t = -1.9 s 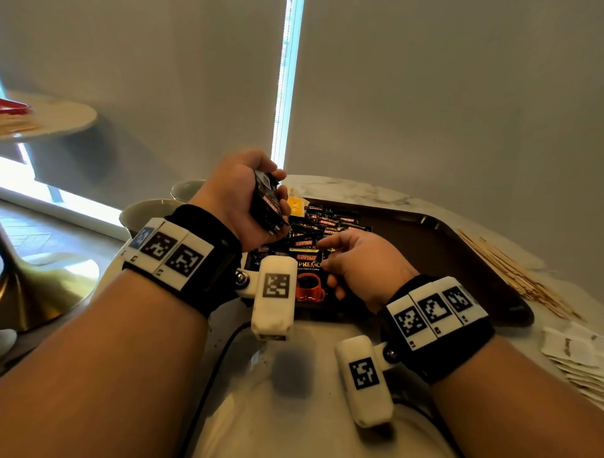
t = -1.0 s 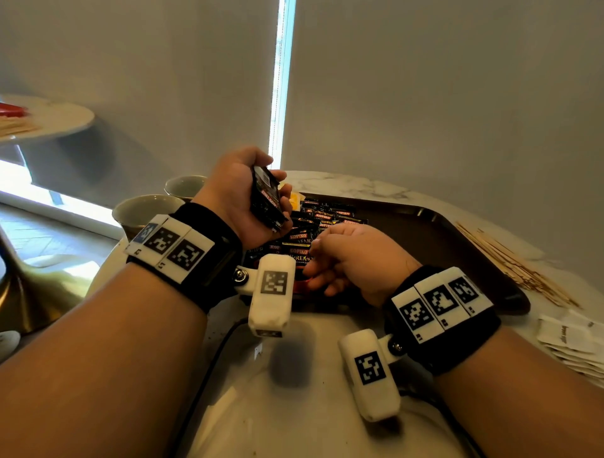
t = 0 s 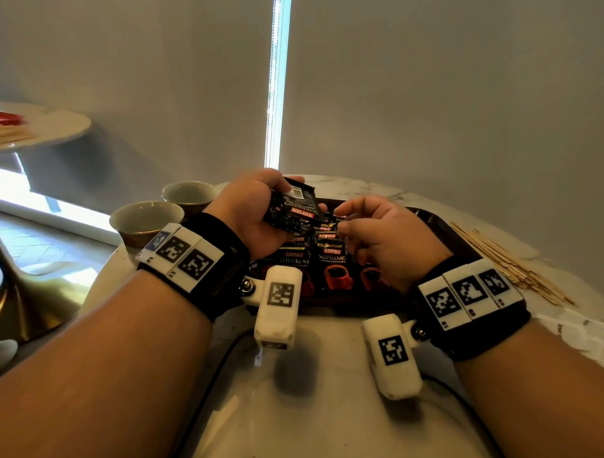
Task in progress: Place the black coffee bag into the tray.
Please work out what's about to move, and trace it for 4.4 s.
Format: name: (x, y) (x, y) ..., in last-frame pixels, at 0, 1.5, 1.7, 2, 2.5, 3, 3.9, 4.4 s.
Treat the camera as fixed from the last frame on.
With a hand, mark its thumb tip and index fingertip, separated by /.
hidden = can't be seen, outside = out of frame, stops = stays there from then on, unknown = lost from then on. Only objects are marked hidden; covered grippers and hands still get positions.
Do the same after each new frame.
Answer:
black coffee sachet: hidden hidden hidden hidden hidden (320, 225) (381, 260) (370, 277)
black coffee sachet: (293, 209) (287, 212) (288, 212) (289, 213) (296, 217) (305, 224) (297, 226) (299, 226)
left hand: (292, 192)/(311, 181) (283, 180)/(309, 188) (284, 182)/(309, 189) (284, 184)/(310, 190) (290, 191)/(317, 195) (309, 208)/(324, 196) (312, 195)/(321, 204) (312, 196)/(322, 205)
right hand: (341, 229)/(336, 216) (344, 258)/(342, 244) (342, 262)/(341, 245) (341, 261)/(345, 246) (343, 245)/(349, 236) (338, 245)/(332, 208) (389, 238)/(386, 237) (378, 253)/(376, 251)

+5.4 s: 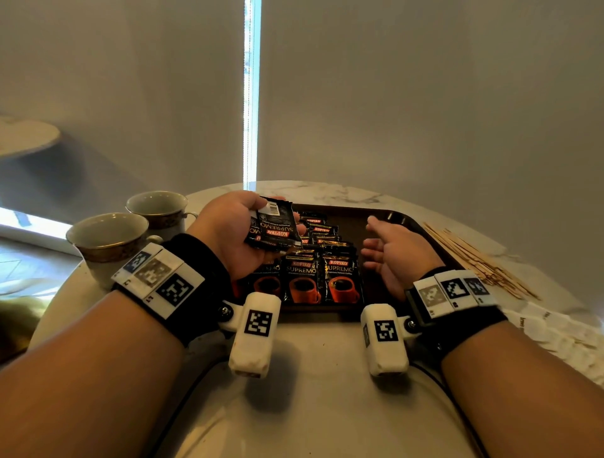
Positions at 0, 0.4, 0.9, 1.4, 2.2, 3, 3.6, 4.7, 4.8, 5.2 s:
black coffee sachet: (276, 221) (273, 218) (287, 219) (300, 223) (310, 210) (329, 241) (329, 242) hidden hidden hidden
black coffee sachet: (267, 231) (255, 228) (264, 230) (273, 237) (267, 231) (258, 224) (257, 224) (270, 215) (272, 217) (287, 220)
left hand: (264, 207)/(285, 204) (243, 189)/(286, 201) (268, 207)/(296, 203) (286, 212)/(304, 213) (292, 202)/(293, 202) (272, 186)/(278, 193) (273, 189)/(280, 193) (264, 198)/(281, 191) (267, 200)/(284, 192) (288, 200)/(299, 205)
right hand: (366, 218)/(366, 228) (356, 209)/(349, 228) (355, 230)/(344, 193) (324, 211)/(313, 205) (331, 224)/(332, 214) (341, 239)/(344, 236) (342, 240)/(346, 234) (320, 244)/(308, 218) (309, 248)/(295, 214) (307, 229)/(294, 211)

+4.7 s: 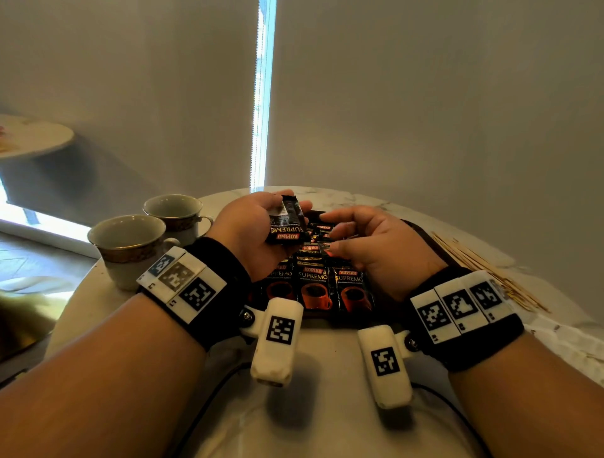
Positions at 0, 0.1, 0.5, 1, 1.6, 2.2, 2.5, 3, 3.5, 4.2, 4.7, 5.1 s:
black coffee sachet: (288, 221) (290, 223) (307, 227) (336, 227) (306, 224) (281, 230) (277, 243) (281, 244) (294, 248) stops
left hand: (278, 204)/(296, 197) (282, 206)/(298, 198) (302, 206)/(312, 212) (322, 214)/(328, 217) (291, 211)/(300, 217) (277, 203)/(282, 218) (280, 203)/(287, 221) (286, 210)/(294, 228) (281, 211)/(292, 221) (293, 214)/(303, 219) (295, 213)/(297, 210) (296, 212)/(303, 212)
right hand: (334, 251)/(323, 225) (324, 254)/(310, 221) (321, 236)/(310, 218) (346, 215)/(355, 210) (327, 241)/(319, 234) (314, 234)/(298, 239) (308, 241)/(294, 247) (306, 235)/(304, 241) (350, 204)/(341, 230) (324, 222)/(322, 256) (332, 209)/(320, 244) (344, 197)/(326, 245)

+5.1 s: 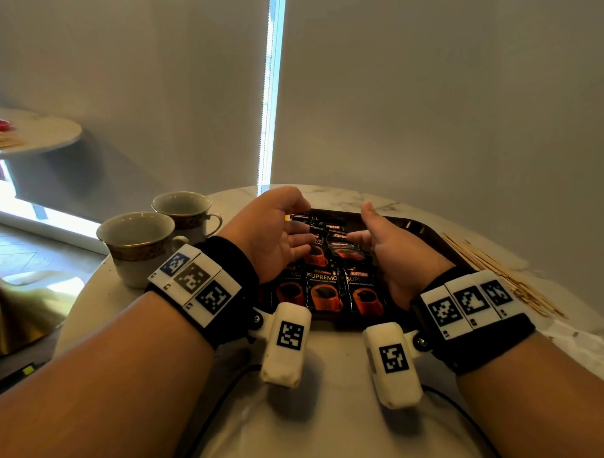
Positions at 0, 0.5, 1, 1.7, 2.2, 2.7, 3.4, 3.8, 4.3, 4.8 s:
black coffee sachet: (316, 251) (316, 251) (298, 249) (286, 229) (284, 229) (290, 239) stops
left hand: (307, 212)/(314, 211) (276, 186)/(284, 190) (259, 180)/(270, 185) (254, 178)/(265, 182) (251, 178)/(264, 184) (258, 183)/(269, 186) (259, 185)/(271, 188) (260, 186)/(272, 190) (259, 182)/(269, 188) (265, 184)/(275, 191)
right hand: (357, 197)/(337, 246) (328, 240)/(326, 253) (306, 288)/(304, 245) (293, 250)/(290, 224) (289, 249)/(281, 224) (377, 227)/(382, 229) (372, 231)/(377, 245) (349, 210)/(353, 234) (342, 195)/(350, 215) (345, 187)/(346, 212)

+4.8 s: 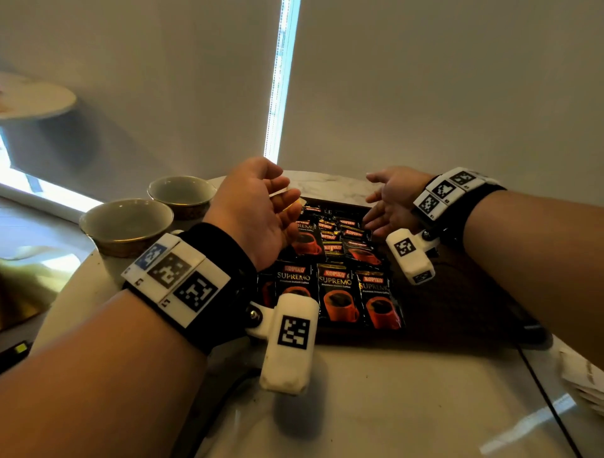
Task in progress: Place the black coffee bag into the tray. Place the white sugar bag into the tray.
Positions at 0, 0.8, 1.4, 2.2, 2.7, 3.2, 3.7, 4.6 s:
stack of white sugar packets: (584, 381) (584, 381) (592, 402) (573, 394) (546, 365) (483, 264) (410, 250) (403, 240)
left hand: (280, 174)/(291, 182) (403, 147)/(438, 201) (403, 205)/(449, 249) (414, 214)/(457, 264) (418, 220)/(458, 274) (506, 266)/(489, 320) (449, 232)/(479, 241) (444, 241)/(473, 217)
right hand: (365, 180)/(363, 206) outside outside/(577, 376) outside/(587, 393) (600, 407)/(580, 385) (558, 312)/(550, 317) (426, 293)/(462, 213) (429, 275)/(440, 190)

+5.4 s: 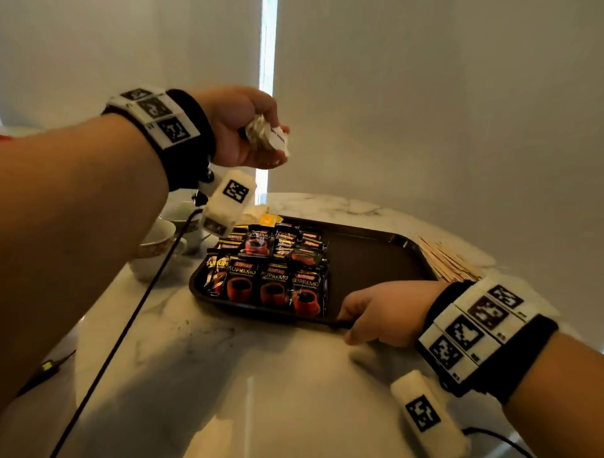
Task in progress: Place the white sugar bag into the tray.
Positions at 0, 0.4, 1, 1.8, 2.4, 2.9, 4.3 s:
black coffee sachet: (274, 285) (265, 289) hidden hidden (288, 311) stops
black coffee sachet: (306, 293) (298, 298) (314, 311) stops
black coffee sachet: (306, 254) (300, 259) (311, 273) stops
black coffee sachet: (257, 242) (252, 241) (261, 256) stops
stack of white sugar packets: (268, 137) (295, 56) (320, 200) (302, 209) (277, 191) (281, 195) (287, 199)
white sugar packet: hidden hidden (330, 194) (332, 186) (362, 229) (347, 246) (339, 242)
dark brown tray: (319, 271) (315, 276) (332, 290) stops
left hand: (277, 131)/(288, 137) (304, 51)/(311, 54) (323, 193)/(334, 184) (320, 186)/(320, 194) (289, 170)/(291, 173) (293, 174)/(295, 178) (293, 180)/(300, 184)
right hand: (343, 337)/(338, 326) (334, 347)/(326, 326) (364, 186)/(359, 209) (332, 195)/(328, 189) (364, 235)/(364, 233) (359, 243)/(358, 242) (356, 234)/(346, 239)

